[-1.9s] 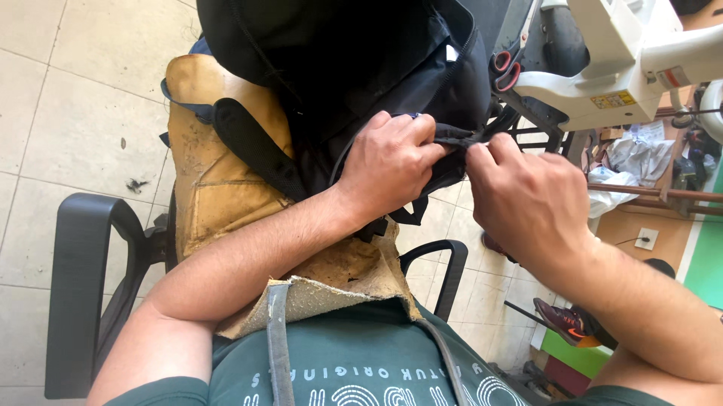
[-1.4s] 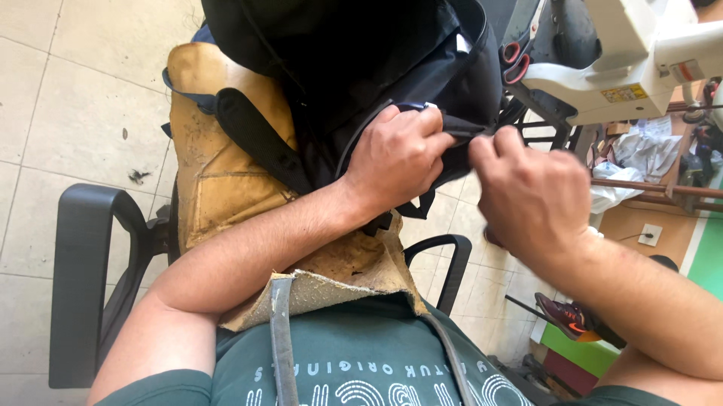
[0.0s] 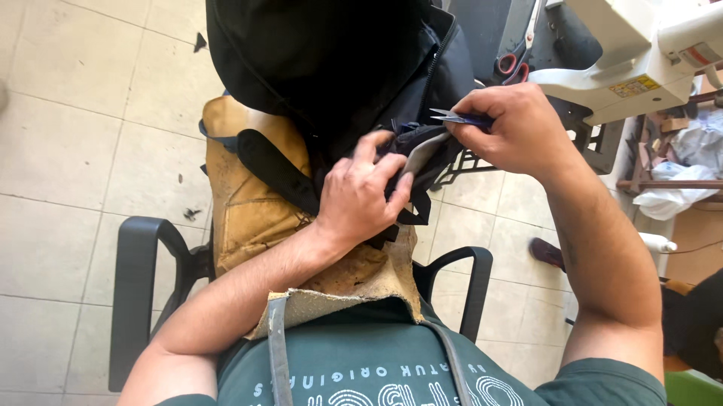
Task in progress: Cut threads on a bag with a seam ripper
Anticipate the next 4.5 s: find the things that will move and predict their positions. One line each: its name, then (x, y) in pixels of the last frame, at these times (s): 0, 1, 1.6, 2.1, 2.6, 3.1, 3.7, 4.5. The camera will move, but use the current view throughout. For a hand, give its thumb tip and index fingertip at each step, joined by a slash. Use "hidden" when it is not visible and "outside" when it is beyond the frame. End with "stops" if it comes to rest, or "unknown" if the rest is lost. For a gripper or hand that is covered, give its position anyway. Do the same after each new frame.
black backpack: (339, 96) (451, 157) (525, 193) (517, 189) (498, 185) (492, 188) (481, 186) (428, 165)
blue-handled thread snips: (463, 118) (549, 235) (535, 341) (528, 359) (505, 335) (511, 372) (481, 371) (448, 300)
left hand: (408, 175)/(401, 163) (385, 293)/(400, 229) (470, 304)/(483, 303) (453, 293)/(456, 278) (453, 297)/(474, 280) (439, 292)/(458, 281) (457, 305)/(449, 291) (400, 293)/(396, 285)
right hand: (451, 127)/(450, 115) (494, 237)/(529, 216) (505, 324)/(509, 291) (512, 329)/(499, 305) (484, 303)/(483, 292) (538, 348)/(489, 309) (504, 330)/(475, 311) (448, 266)/(433, 274)

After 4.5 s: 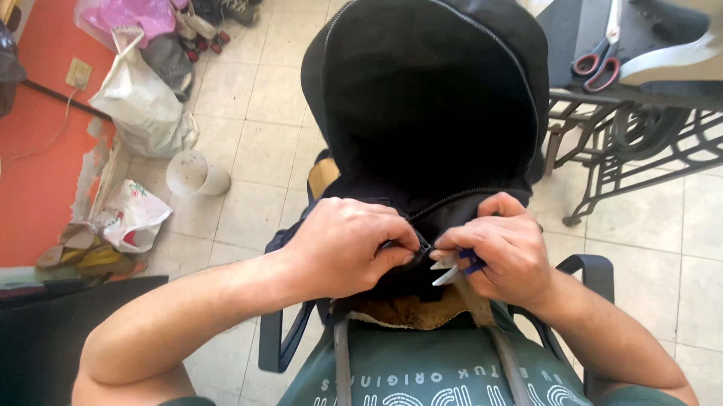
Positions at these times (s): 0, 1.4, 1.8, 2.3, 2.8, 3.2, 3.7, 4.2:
black backpack: (420, 152) (403, 178) (419, 167) (423, 174) (426, 169) (422, 173) (415, 171) (414, 174)
blue-handled thread snips: (459, 265) (436, 286) (461, 266) (497, 262) (495, 251) (496, 253) (487, 240) (484, 249)
left hand: (412, 256)/(412, 252) (397, 274)/(392, 278) (436, 244)/(444, 243) (448, 238)/(441, 243) (457, 231)/(454, 238) (447, 232)/(440, 242) (452, 237)/(444, 238) (442, 237)/(441, 238)
right hand: (454, 234)/(442, 243) (420, 271)/(412, 264) (442, 259)/(450, 251) (470, 255)/(473, 255) (469, 249)/(473, 250) (467, 251)/(471, 251) (465, 238)/(481, 235) (472, 246)/(478, 242)

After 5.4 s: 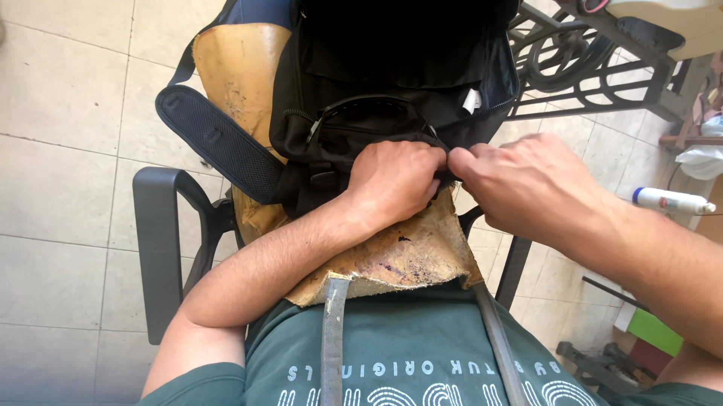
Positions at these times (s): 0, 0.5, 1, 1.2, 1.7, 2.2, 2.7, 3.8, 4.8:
black backpack: (390, 85) (388, 87) (390, 88) (385, 89) (386, 88) (386, 83) (384, 81) (375, 75) (385, 78)
blue-handled thread snips: hidden hidden hidden (466, 175) (473, 189) (442, 197) (440, 207) hidden (469, 158)
left hand: (433, 179)/(425, 173) (434, 174)/(426, 177) (431, 175)/(423, 179) (433, 179)/(428, 176) (427, 179)/(425, 175) (430, 169)/(421, 169) (438, 159)/(423, 170) (424, 162)/(411, 149) (432, 156)/(421, 158)
right hand: (501, 173)/(487, 176) (503, 182)/(487, 181) (498, 180)/(479, 176) (465, 187)/(489, 170) (455, 219)/(467, 184) (450, 172)/(440, 167) (459, 185)/(447, 174) (425, 164)/(456, 151) (462, 166)/(476, 148)

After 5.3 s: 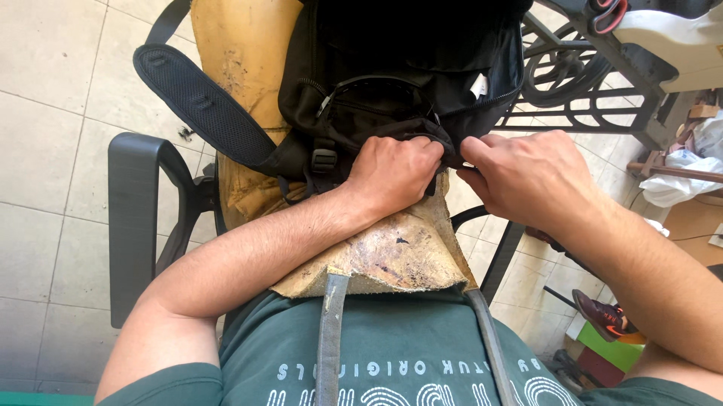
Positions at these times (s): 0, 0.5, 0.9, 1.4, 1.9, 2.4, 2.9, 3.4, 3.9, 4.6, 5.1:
black backpack: (398, 73) (399, 70) (400, 72) (400, 76) (398, 80) (398, 75) (400, 75) (400, 73) (405, 69) (426, 61) (429, 71)
blue-handled thread snips: (465, 167) hidden hidden hidden hidden hidden hidden (453, 167) (461, 167) (477, 150) (480, 153)
left hand: (429, 158)/(424, 161) (429, 158)/(428, 163) (430, 155)/(427, 163) (422, 161)/(422, 168) (423, 163)/(427, 166) (424, 159)/(428, 158) (426, 155)/(431, 160) (424, 151)/(433, 159) (431, 139)/(420, 146) (394, 163)/(408, 150) (52, 75)/(45, 67)
right hand: (459, 173)/(488, 161) (469, 173)/(473, 167) (462, 179)/(471, 166) (458, 177)/(462, 169) (462, 176)/(468, 175) (455, 178)/(472, 173) (448, 174)/(464, 164) (447, 174)/(468, 172) (455, 177)/(479, 173) (455, 138)/(459, 130) (468, 140)/(462, 138)

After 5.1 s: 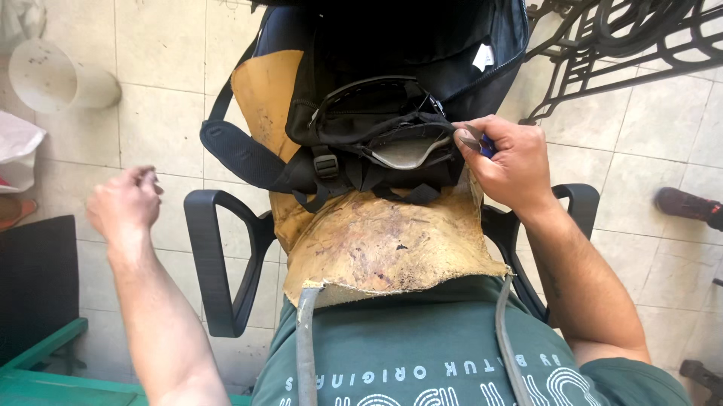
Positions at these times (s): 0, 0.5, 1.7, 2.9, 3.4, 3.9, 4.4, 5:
black backpack: (401, 79) (394, 79) (383, 79) (380, 82) (384, 81) (386, 84) stops
blue-handled thread snips: (479, 143) (477, 143) (402, 174) (380, 164) (382, 145) (373, 137) (370, 127) (376, 134)
left hand: (152, 163)/(149, 159) (167, 164)/(156, 152) (355, 142)/(349, 135) (357, 143)/(354, 122) (355, 125)/(351, 128) (351, 124)/(349, 133) (348, 121)/(349, 122) (346, 127)/(345, 125)
right hand: (460, 133)/(458, 132) (459, 136)/(456, 132) (401, 168)/(392, 152) (384, 148)/(392, 151) (382, 145)/(380, 133) (369, 144)/(375, 128) (367, 135)/(372, 127) (375, 140)/(364, 141)

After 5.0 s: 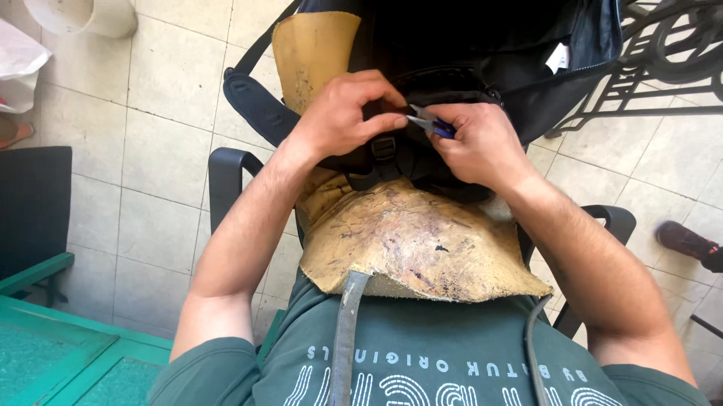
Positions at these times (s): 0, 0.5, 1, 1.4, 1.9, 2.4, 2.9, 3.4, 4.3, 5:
black backpack: (463, 70) (465, 70) (471, 68) (472, 71) (478, 73) (478, 71) (479, 66) (470, 54) (499, 12) outside
blue-handled thread snips: (433, 123) (423, 124) (437, 122) (436, 131) (449, 129) (453, 133) (454, 119) (437, 115) (536, 56) outside
left hand: (405, 109)/(402, 107) (401, 128)/(395, 122) (405, 126)/(396, 124) (420, 127)/(406, 124) (420, 114)/(430, 95) (432, 131)/(419, 117) (418, 157)/(418, 122) (423, 132)/(411, 117) (482, 88)/(458, 73) outside
right hand: (430, 129)/(418, 128) (422, 135)/(418, 127) (434, 133)/(431, 120) (431, 141)/(424, 119) (438, 138)/(434, 121) (438, 140)/(458, 154) (445, 126)/(445, 113) (443, 135)/(453, 131) (495, 61)/(513, 78) (676, 19)/(716, 0)

